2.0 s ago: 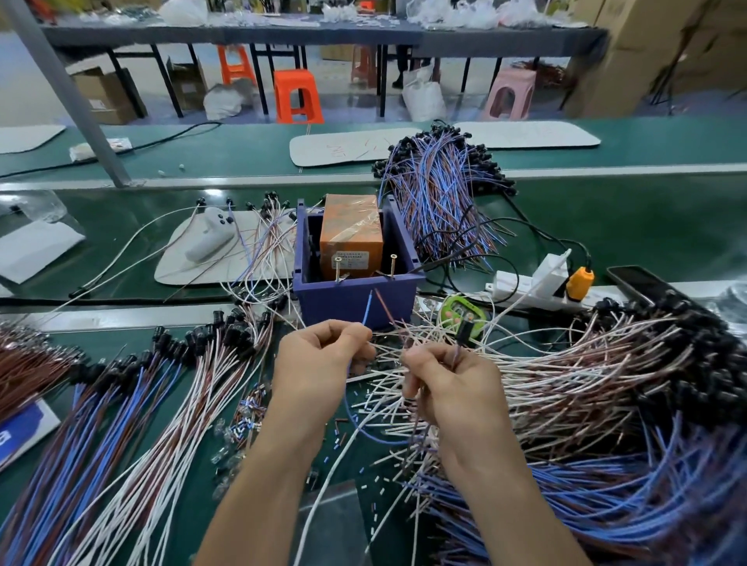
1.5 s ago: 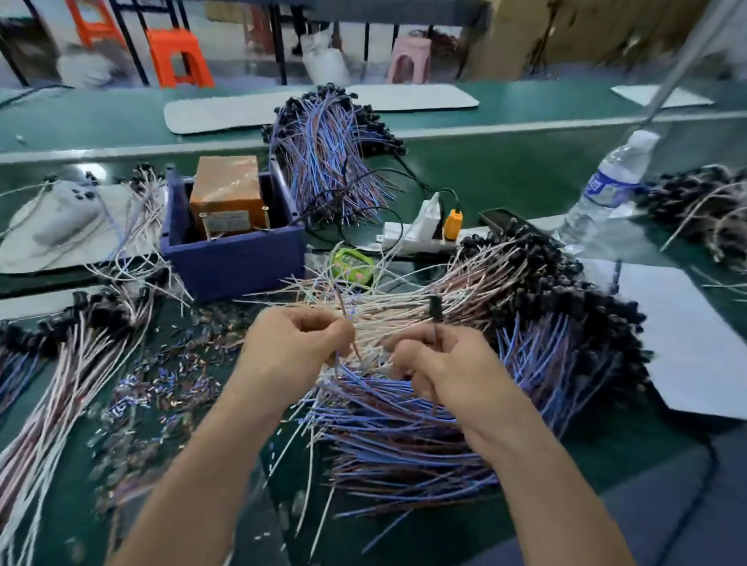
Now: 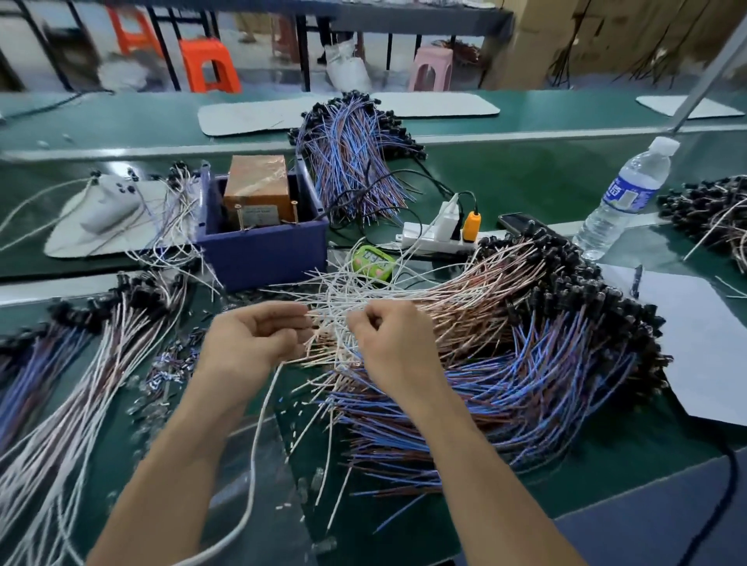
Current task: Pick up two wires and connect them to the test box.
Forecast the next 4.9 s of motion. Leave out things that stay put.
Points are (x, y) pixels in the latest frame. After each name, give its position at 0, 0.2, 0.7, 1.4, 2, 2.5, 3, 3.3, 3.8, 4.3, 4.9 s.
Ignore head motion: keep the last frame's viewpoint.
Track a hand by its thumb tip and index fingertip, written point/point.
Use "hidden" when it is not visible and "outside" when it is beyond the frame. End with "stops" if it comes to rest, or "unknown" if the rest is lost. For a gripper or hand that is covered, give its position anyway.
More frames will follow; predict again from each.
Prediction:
blue and brown wire pair with black socket: hidden hidden hidden outside (258, 344) (286, 324) (296, 337) (316, 326) (300, 309) (311, 313) (293, 313)
left hand: (292, 342)/(307, 318) (220, 322)/(217, 324) (98, 360)/(94, 342) outside (213, 366)/(218, 355) (299, 332)/(307, 308) (247, 340)/(238, 318) (213, 338)/(203, 322) (288, 306)/(287, 302) (232, 268)/(240, 276) (243, 270)/(251, 277)
right hand: (353, 311)/(369, 346) (266, 317)/(265, 327) (161, 324)/(148, 303) (125, 337)/(107, 343) (332, 278)/(306, 278) (283, 331)/(294, 347) (317, 326)/(307, 337) (328, 321)/(315, 335) (308, 306)/(293, 314) (343, 274)/(328, 278) (324, 275)/(309, 279)

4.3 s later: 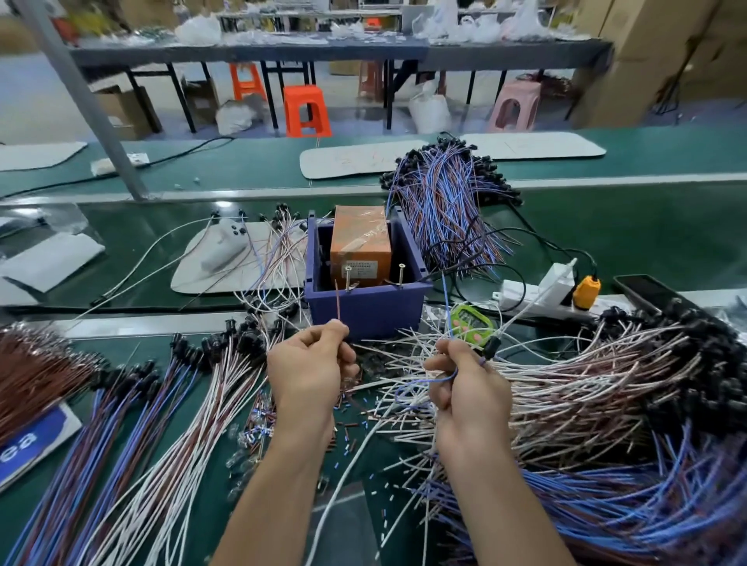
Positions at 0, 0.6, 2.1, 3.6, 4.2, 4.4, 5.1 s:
blue and brown wire pair with black socket: (414, 385) (393, 381) (633, 533) hidden hidden hidden hidden
white and brown wire pair with black socket: hidden hidden hidden hidden hidden (248, 394) (297, 364)
left hand: (339, 328)/(347, 338) (347, 329)/(355, 338) (521, 449)/(512, 481) (195, 421)/(178, 405) (193, 421)/(191, 414) (193, 420)/(192, 414) (292, 396)/(292, 389)
right hand: (449, 344)/(434, 348) (427, 342)/(412, 346) (701, 446)/outside (276, 397)/(241, 374) (264, 363)/(274, 349) (280, 380)/(268, 357) (368, 315)/(356, 314)

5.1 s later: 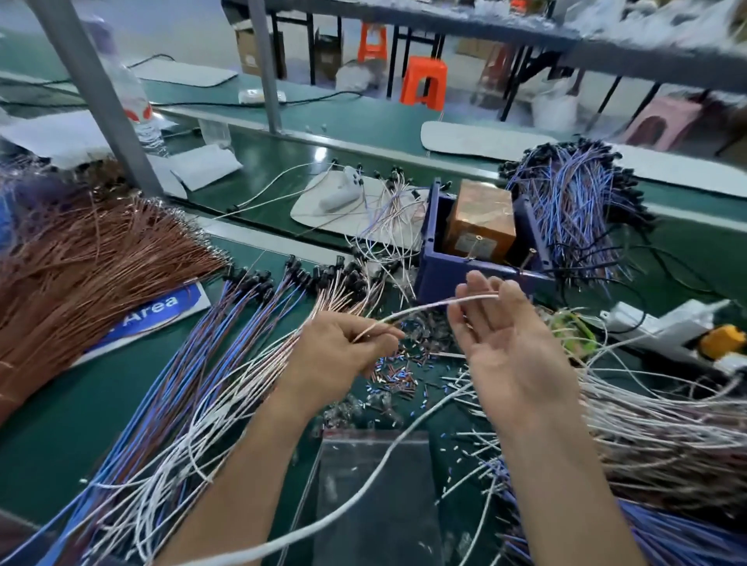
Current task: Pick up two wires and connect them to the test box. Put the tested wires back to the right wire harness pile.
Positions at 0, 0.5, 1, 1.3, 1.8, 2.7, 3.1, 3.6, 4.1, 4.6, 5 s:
white and brown wire pair with black socket: (414, 309) (479, 361) (469, 361) (496, 395) (526, 385) (473, 483) (467, 476) (455, 491) (458, 455) (467, 379) (470, 377)
left hand: (398, 338)/(401, 331) (422, 358)/(428, 361) (346, 327)/(345, 329) (422, 359)/(440, 339) (485, 402)/(504, 377) (468, 360)/(479, 354) (449, 344)/(451, 336) (427, 342)/(435, 328) (454, 335)/(468, 336) (430, 287)/(430, 293) (446, 277)/(443, 288)
right hand: (502, 284)/(485, 281) (606, 316)/(605, 326) (639, 381)/(670, 382) (618, 378)/(643, 381) (601, 373)/(629, 376) (486, 373)/(486, 392) (507, 362)/(495, 376) (471, 385)/(485, 394) (510, 371)/(493, 360) (554, 322)/(547, 326) (536, 302)/(541, 312)

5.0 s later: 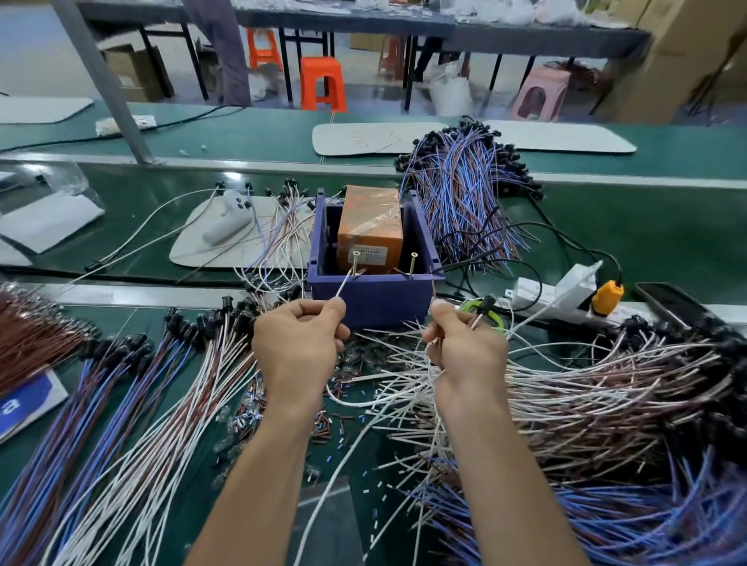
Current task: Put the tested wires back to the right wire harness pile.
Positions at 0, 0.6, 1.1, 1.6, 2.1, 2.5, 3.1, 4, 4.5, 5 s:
white and brown wire pair with black socket: (379, 403) (381, 444) (490, 466) (552, 399) hidden hidden hidden hidden hidden hidden
white and brown wire pair with black socket: hidden hidden hidden hidden hidden hidden hidden (223, 361) (310, 363) (360, 391)
left hand: (337, 300)/(336, 313) (359, 320)/(362, 332) (451, 356)/(457, 366) (455, 346)/(444, 351) (456, 355)/(443, 372) (298, 370)/(310, 351) (210, 392)/(199, 363) (201, 385)/(198, 365) (298, 377)/(301, 362) (316, 388)/(322, 383)
right hand: (431, 305)/(435, 316) (423, 324)/(425, 333) (595, 371)/(555, 408) (665, 339)/(732, 373) (542, 354)/(568, 401) (328, 372)/(355, 396) (237, 326)/(248, 316) (263, 312)/(270, 311) (371, 296)/(364, 292) (422, 338)/(408, 344)

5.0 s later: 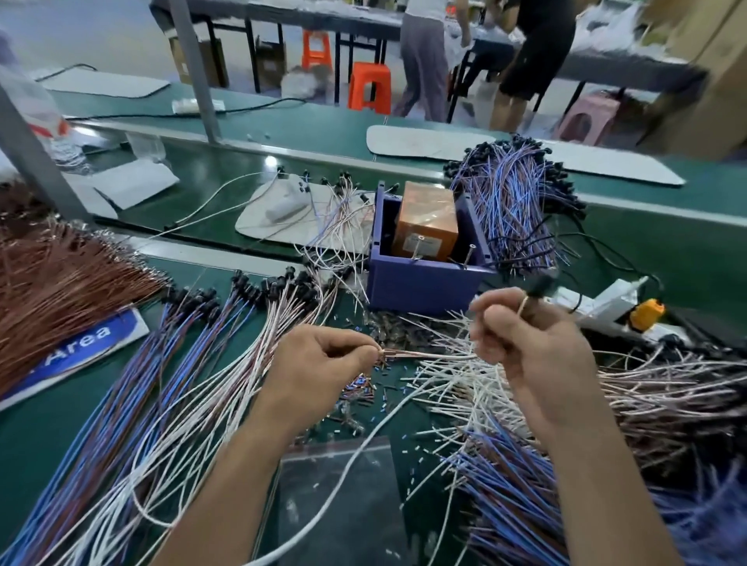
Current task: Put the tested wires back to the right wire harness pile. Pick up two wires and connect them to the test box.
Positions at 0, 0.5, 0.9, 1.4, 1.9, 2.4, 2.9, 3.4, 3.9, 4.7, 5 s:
white and brown wire pair with black socket: (420, 355) (427, 355) (453, 340) (443, 357) (435, 357) (445, 299) (438, 328) (417, 333) (427, 352) (423, 342) (424, 343)
left hand: (376, 350)/(384, 344) (390, 345)/(395, 342) (384, 388)/(394, 374) (345, 358)/(354, 348) (328, 333)/(330, 330) (352, 357)/(362, 340) (375, 292)/(386, 305) (351, 306)/(360, 306) (365, 285)/(391, 302) (363, 261)/(382, 259) (365, 257)/(388, 257)
right hand: (483, 314)/(473, 315) (468, 354)/(469, 368) (524, 352)/(519, 348) (543, 363)/(539, 380) (534, 358)/(528, 360) (550, 353)/(549, 353) (492, 363)/(491, 361) (473, 371)/(473, 365) (502, 327)/(488, 333) (485, 292)/(476, 296) (476, 290)/(467, 294)

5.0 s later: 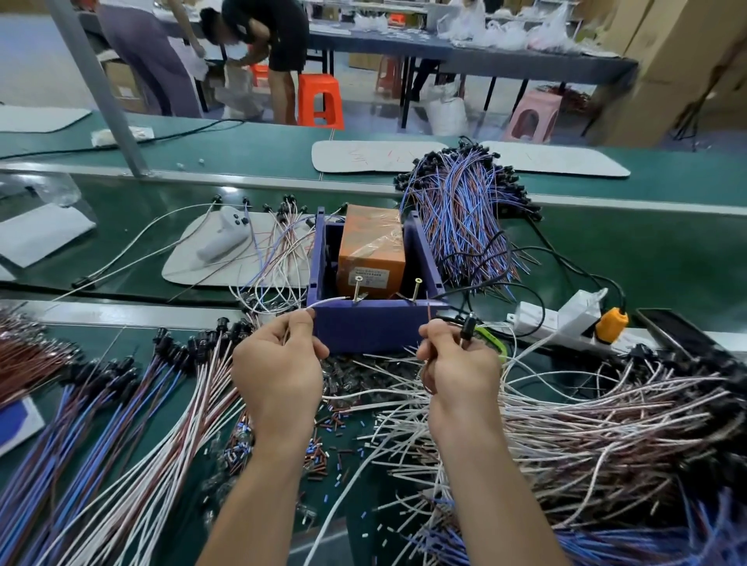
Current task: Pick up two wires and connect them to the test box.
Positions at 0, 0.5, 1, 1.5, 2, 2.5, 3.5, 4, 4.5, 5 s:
white and brown wire pair with black socket: (376, 399) (376, 405) (431, 516) (584, 445) (578, 456) hidden hidden hidden hidden hidden
large bundle of white and brown wires: (584, 438) (584, 438) (584, 438) (584, 438) (584, 438) (573, 450) (565, 439) (553, 436) (584, 448) (584, 448)
left hand: (298, 307)/(321, 307) (295, 316)/(314, 312) (436, 380)/(458, 390) (486, 393)/(502, 405) (468, 392)/(453, 427) (561, 470)/(551, 371) (560, 475)/(546, 381) (558, 461)/(511, 381) (508, 415)/(504, 396) (474, 412)/(480, 400)
right hand: (429, 326)/(420, 333) (431, 337)/(424, 346) (454, 400)/(449, 429) (727, 368)/(683, 423) (703, 379)/(738, 387) (588, 456)/(587, 371) (554, 479)/(548, 374) (552, 484)/(540, 410) (610, 303)/(613, 286) (600, 292)/(595, 296)

